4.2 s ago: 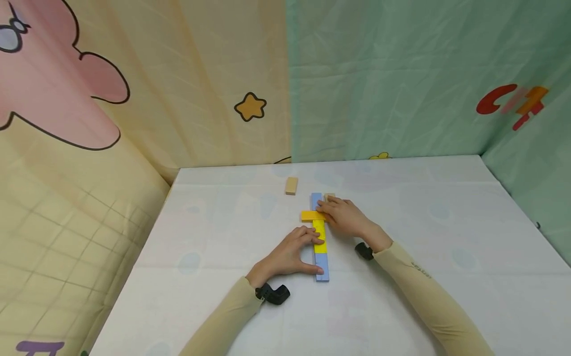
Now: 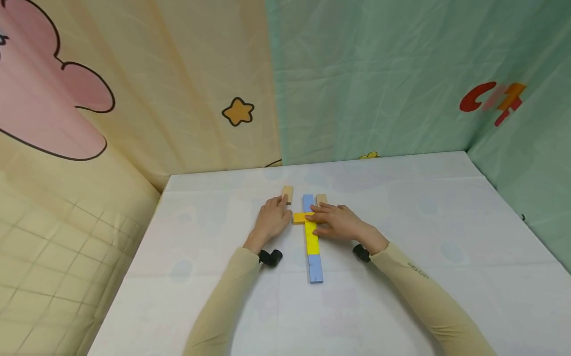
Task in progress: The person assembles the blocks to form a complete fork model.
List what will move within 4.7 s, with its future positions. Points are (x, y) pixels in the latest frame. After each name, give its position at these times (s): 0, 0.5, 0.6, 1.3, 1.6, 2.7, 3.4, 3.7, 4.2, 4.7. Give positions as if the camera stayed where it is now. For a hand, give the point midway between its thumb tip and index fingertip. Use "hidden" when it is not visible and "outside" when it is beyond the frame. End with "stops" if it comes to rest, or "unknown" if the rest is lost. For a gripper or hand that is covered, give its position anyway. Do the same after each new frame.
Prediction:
left hand: (285, 202) (290, 207) (291, 208) (294, 211) stops

